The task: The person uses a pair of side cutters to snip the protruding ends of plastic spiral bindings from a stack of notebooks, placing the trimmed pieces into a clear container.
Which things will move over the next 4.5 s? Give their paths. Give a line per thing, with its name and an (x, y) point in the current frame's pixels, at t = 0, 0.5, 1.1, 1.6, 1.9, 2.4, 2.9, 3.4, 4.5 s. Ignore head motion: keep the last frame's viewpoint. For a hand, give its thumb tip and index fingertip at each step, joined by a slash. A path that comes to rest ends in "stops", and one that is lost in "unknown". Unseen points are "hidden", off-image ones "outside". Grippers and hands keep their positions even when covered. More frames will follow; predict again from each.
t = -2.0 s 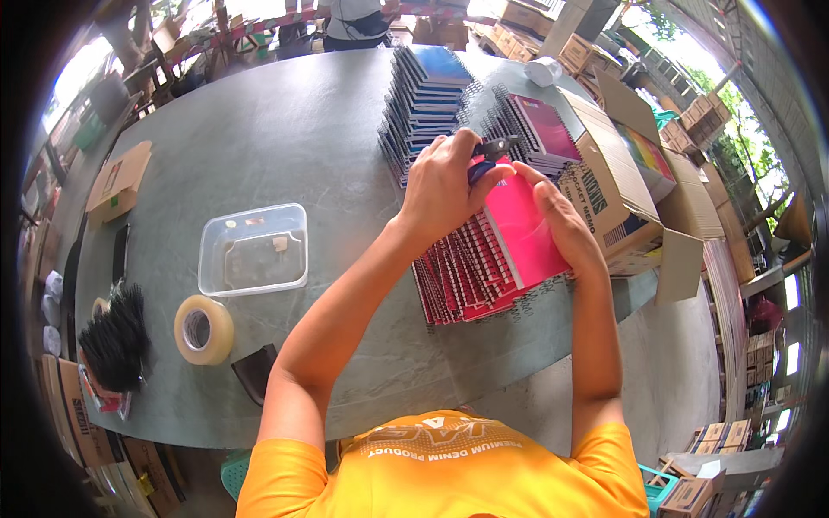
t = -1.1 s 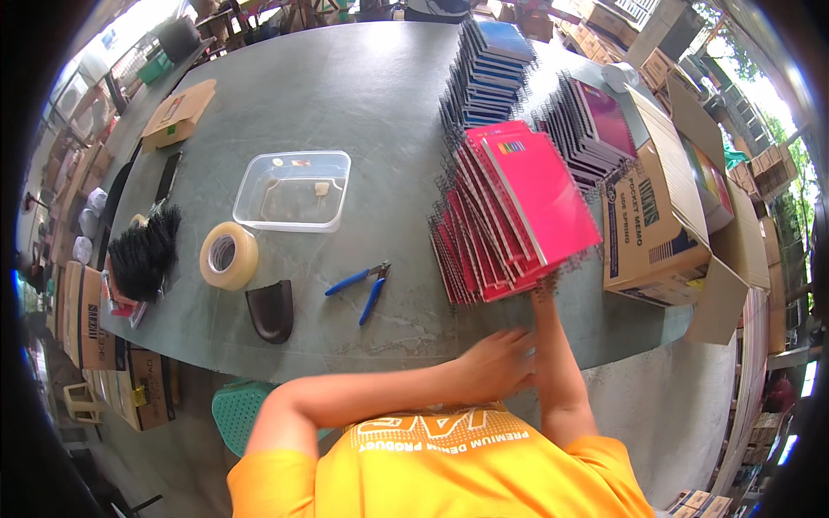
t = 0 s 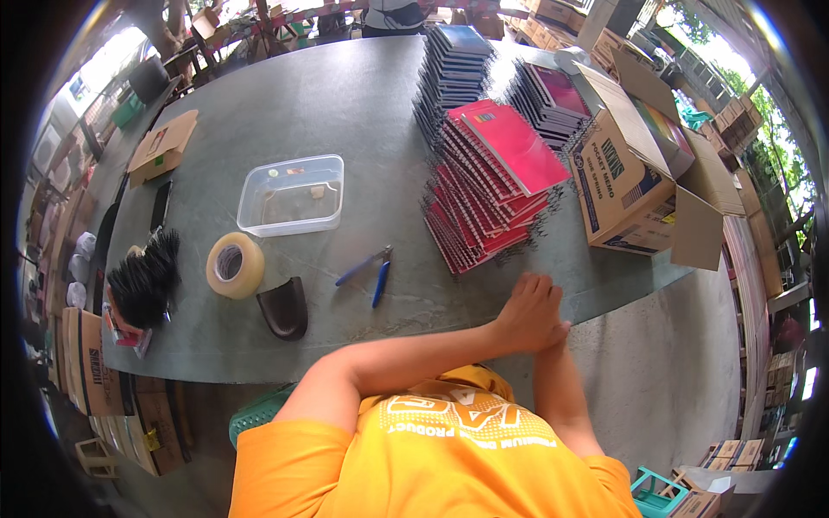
blue-handled side cutters: (374, 267) (374, 267) (374, 267) (374, 268) (384, 258) (405, 224) (399, 229) (409, 233) (434, 278)
left hand: (564, 325)/(552, 297) (545, 349)/(543, 326) (467, 114)/(466, 119) (373, 313)/(356, 270) (382, 275)/(372, 248) (400, 243)/(394, 216) (394, 248)/(390, 221) (404, 252)/(399, 226) (420, 295)/(419, 274)
right hand: (520, 277)/(524, 279) (511, 294)/(518, 298) (520, 146)/(530, 128) (436, 86)/(451, 91) (442, 109)/(480, 129) (443, 108)/(484, 128) (442, 108)/(484, 129) (440, 103)/(472, 134) (432, 106)/(473, 130)

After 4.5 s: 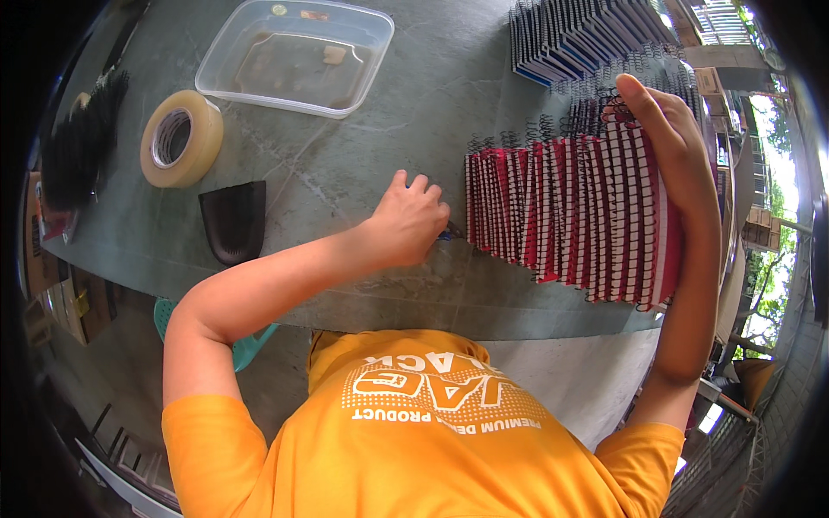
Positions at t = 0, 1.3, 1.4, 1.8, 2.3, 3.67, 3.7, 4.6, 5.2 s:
blue-handled side cutters: (446, 232) (435, 200) (435, 212) (449, 234) (437, 223) (440, 153) (441, 153) (437, 150) (449, 153)
left hand: (419, 244)/(429, 216) (414, 208)/(423, 181) (426, 224)/(427, 192) (429, 241)/(447, 212) (430, 245)/(452, 220) (426, 169)/(443, 138) (426, 167)/(444, 136) (422, 165)/(437, 143) (431, 164)/(441, 148)
right hand: (624, 75)/(629, 135) (619, 72)/(616, 122) (619, 70)/(617, 122) (615, 74)/(613, 121) (631, 80)/(619, 134) (634, 84)/(635, 138) (636, 84)/(634, 137) (647, 90)/(630, 136) (645, 88)/(629, 135)

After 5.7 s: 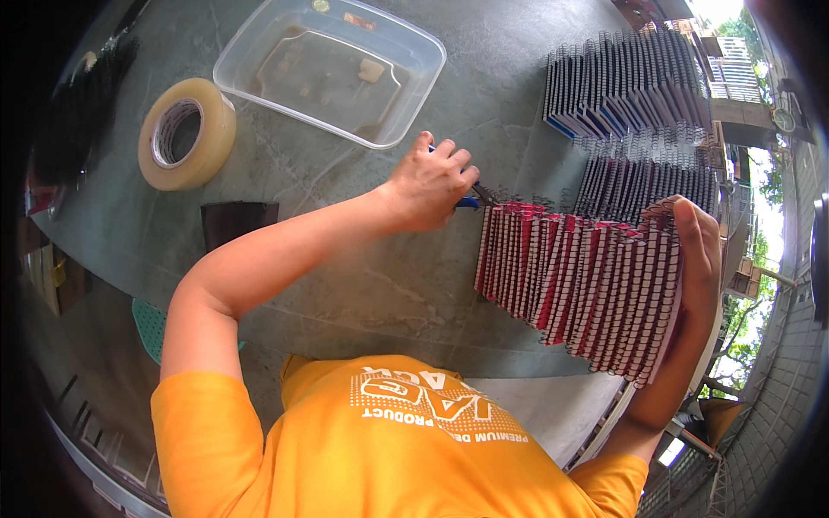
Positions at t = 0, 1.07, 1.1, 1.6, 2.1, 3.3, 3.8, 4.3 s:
blue-handled side cutters: (470, 197) (461, 209) (460, 210) (398, 205) (398, 205) (442, 192) (477, 206) (484, 212)
left hand: (440, 203)/(461, 177) (426, 213)/(443, 190) (424, 216)/(441, 193) (515, 136)/(533, 124) (431, 268)/(449, 245) (419, 213)/(425, 186) (452, 212)/(464, 188) (454, 219)/(465, 193)
right hand: (683, 196)/(654, 227) (681, 194)/(651, 228) (681, 195)/(652, 229) (670, 197)/(657, 235) (668, 190)/(653, 230) (734, 157)/(681, 149) (535, 124)/(551, 126) (507, 216)/(510, 209)

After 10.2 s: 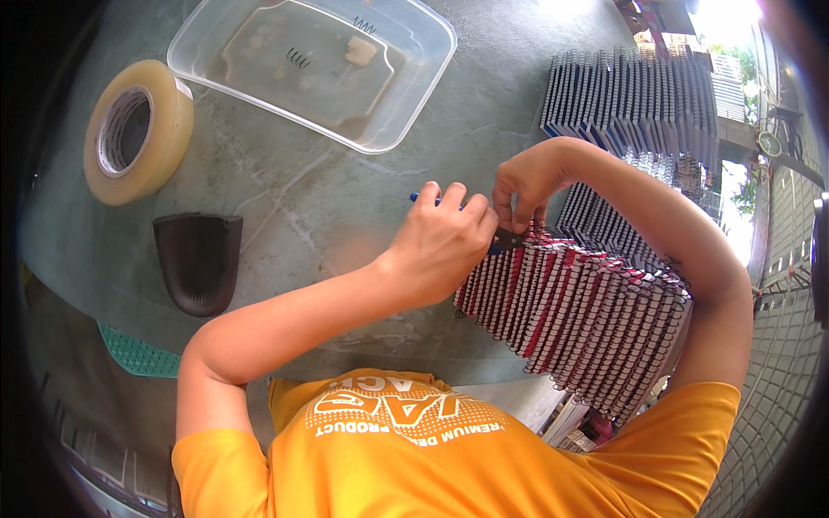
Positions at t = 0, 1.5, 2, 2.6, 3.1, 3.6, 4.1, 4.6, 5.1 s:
blue-handled side cutters: (496, 240) (501, 245) (512, 247) (510, 246) (503, 256) (407, 232) (390, 225) stops
bunch of black spiral offcuts: hidden hidden hidden hidden hidden (510, 195) (487, 66) (348, 68) (348, 68)
left hand: (459, 246)/(473, 227) (462, 244)/(469, 235) (476, 243)/(487, 228) (472, 250)/(485, 230) (474, 268)/(477, 246) (396, 246)/(409, 207) (450, 251)/(463, 235) (442, 316)/(436, 304) (447, 330)/(455, 320)
right hand: (518, 236)/(508, 236) (522, 243)/(513, 239) (528, 240)/(514, 238) (528, 240)/(515, 239) (528, 245)/(515, 241) (519, 234)/(506, 231) (487, 108)/(463, 90) (448, 67)/(426, 16) (647, 228)/(638, 176)

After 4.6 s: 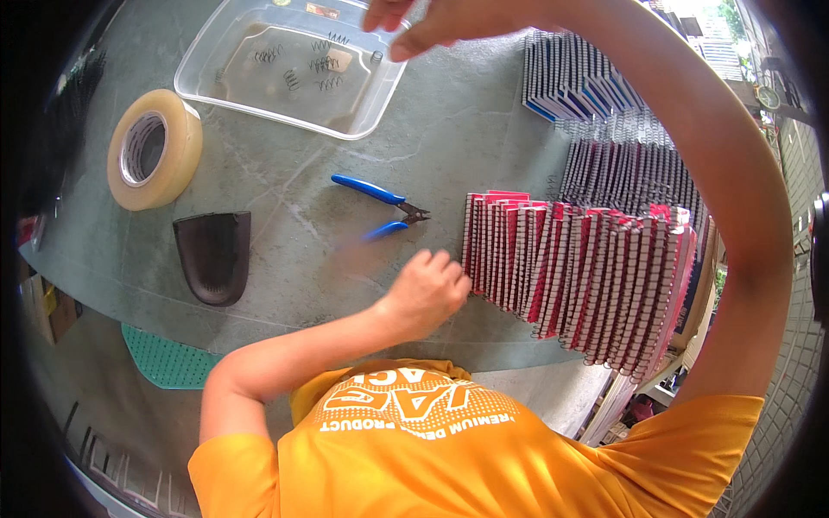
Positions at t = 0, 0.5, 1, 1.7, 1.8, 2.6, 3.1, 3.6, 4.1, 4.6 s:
blue-handled side cutters: (389, 211) (389, 211) (389, 211) (389, 211) (389, 211) (496, 212) (503, 206) (512, 204) (503, 219) (509, 229)
left hand: (452, 296)/(445, 285) (462, 314)/(469, 303) (369, 126)/(363, 106) (518, 319)/(505, 296) (465, 280)/(476, 242) (477, 234)/(489, 194) (480, 227)/(495, 179) (484, 210)/(498, 180) (471, 232)/(493, 191) (477, 242)/(493, 212)
right hand: (401, 55)/(383, 20) (624, 166)/(608, 121) (631, 103)/(599, 113) (548, 196)/(561, 192) (547, 186)/(561, 183) (542, 196)/(542, 201) (536, 197)/(540, 201) (537, 202)/(538, 204) (543, 215)/(533, 215) (548, 214)/(539, 218)

